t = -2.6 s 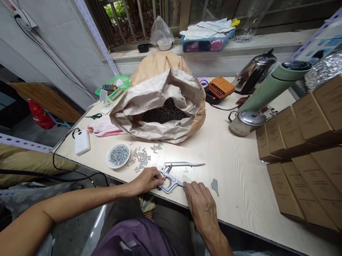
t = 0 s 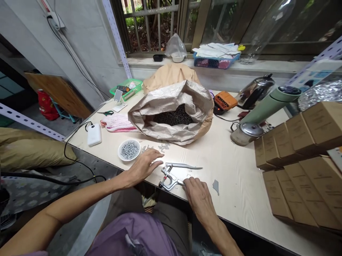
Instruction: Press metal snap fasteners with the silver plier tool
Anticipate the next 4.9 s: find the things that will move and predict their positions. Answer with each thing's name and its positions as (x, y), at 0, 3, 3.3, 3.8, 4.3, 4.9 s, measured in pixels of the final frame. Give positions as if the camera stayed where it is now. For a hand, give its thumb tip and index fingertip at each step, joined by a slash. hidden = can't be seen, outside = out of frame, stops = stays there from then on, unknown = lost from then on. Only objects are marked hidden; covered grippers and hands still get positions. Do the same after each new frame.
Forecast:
silver plier tool: (174, 176) hidden (182, 175) stops
small metal fastener: hidden hidden hidden (164, 169) (172, 176) (173, 177)
left hand: (161, 159)/(164, 155) (131, 145)/(131, 147) (131, 146)/(130, 149) (160, 168)/(162, 169) (174, 176)/(170, 179) (172, 176)/(169, 180)

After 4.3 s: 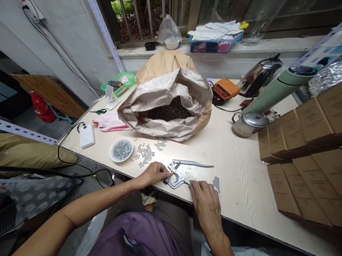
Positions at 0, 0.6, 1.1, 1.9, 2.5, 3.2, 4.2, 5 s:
silver plier tool: (180, 174) (180, 175) (180, 175) (180, 175) (189, 178) (189, 179) (196, 163) (186, 170)
left hand: (172, 174)/(168, 177) (170, 175)/(167, 179) (168, 177)/(165, 179) (170, 180)/(165, 180) (185, 187)/(189, 169) (189, 184)/(186, 181) (170, 184)/(168, 182) (129, 147)/(128, 150)
right hand: (192, 186)/(190, 183) (192, 186)/(190, 184) (193, 186)/(190, 184) (191, 185)/(197, 162) (193, 183)/(194, 171) (199, 184)/(197, 187) (206, 178)/(206, 175) unknown

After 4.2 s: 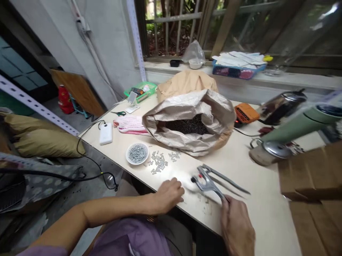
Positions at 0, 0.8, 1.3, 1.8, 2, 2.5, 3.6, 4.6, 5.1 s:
silver plier tool: (211, 182) (199, 187) (193, 189) (192, 190) (191, 191) (190, 191) (189, 194) (188, 191) (191, 189)
small metal fastener: hidden hidden (176, 185) (182, 190) (181, 190) (179, 192) (177, 194) hidden hidden
left hand: (180, 198)/(178, 195) (143, 152)/(141, 155) (175, 182)/(173, 184) (182, 190)/(178, 192) (180, 191)/(177, 193) (178, 192)/(174, 195) (175, 196)/(174, 198) (189, 223)/(190, 221) (191, 218)/(193, 218)

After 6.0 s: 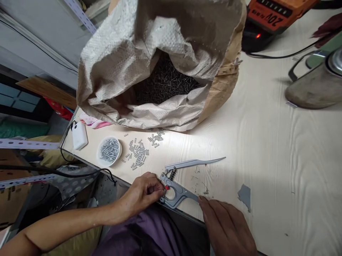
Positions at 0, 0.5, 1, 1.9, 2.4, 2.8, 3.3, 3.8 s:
silver plier tool: (178, 185) (179, 186) (178, 186) (184, 186) (195, 187) (194, 184) (177, 182) (177, 179)
small metal fastener: (165, 190) (164, 193) (162, 196) hidden hidden hidden hidden (145, 204)
left hand: (164, 190)/(161, 195) (164, 190)/(163, 195) (165, 189)/(161, 194) (181, 207)/(182, 191) (200, 201)/(199, 185) (203, 193)/(197, 184) (160, 179)/(157, 179) (162, 184)/(162, 185)
right hand: (207, 213)/(197, 199) (208, 213)/(199, 198) (201, 202)/(212, 171) (208, 195)/(204, 177) (215, 196)/(207, 189) (214, 196)/(207, 195) (203, 202)/(195, 186) (204, 200)/(194, 190)

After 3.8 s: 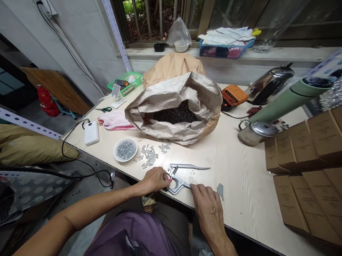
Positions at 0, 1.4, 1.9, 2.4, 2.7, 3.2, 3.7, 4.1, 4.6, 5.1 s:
small metal fastener: (169, 182) (147, 172) (147, 172) (147, 172) hidden hidden hidden hidden hidden hidden
small metal fastener: hidden hidden hidden (137, 149) (166, 177) (166, 179) (165, 182) (165, 182) (165, 182) hidden
left hand: (166, 182)/(165, 183) (191, 201)/(197, 193) (125, 145)/(125, 147) (135, 152)/(139, 153) (165, 177)/(165, 178) (167, 181)/(164, 182) (164, 183)/(161, 185) (164, 184)/(161, 186) (163, 183)/(161, 186) (180, 193)/(181, 181)
right hand: (197, 192)/(190, 186) (201, 168)/(196, 162) unknown

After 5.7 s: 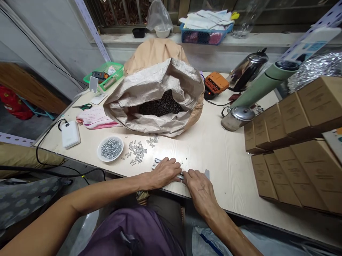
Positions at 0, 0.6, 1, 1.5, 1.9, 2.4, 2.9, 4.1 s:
silver plier tool: (176, 174) (165, 171) (160, 164) (154, 156) (157, 158) (158, 165) (162, 169) hidden
small metal fastener: hidden hidden hidden (150, 162) (141, 151) hidden hidden hidden
left hand: (182, 180)/(177, 174) (160, 173)/(157, 170) (148, 174)/(150, 172) (149, 159)/(144, 165) (139, 157)/(140, 161) (165, 154)/(164, 147) (169, 155)/(169, 156) (114, 137)/(115, 139)
right hand: (187, 177)/(184, 177) (180, 180)/(175, 178) (177, 173)/(172, 173) (174, 166)/(167, 161) (178, 166)/(171, 162) (177, 174)/(169, 168) (181, 179)/(173, 172) unknown

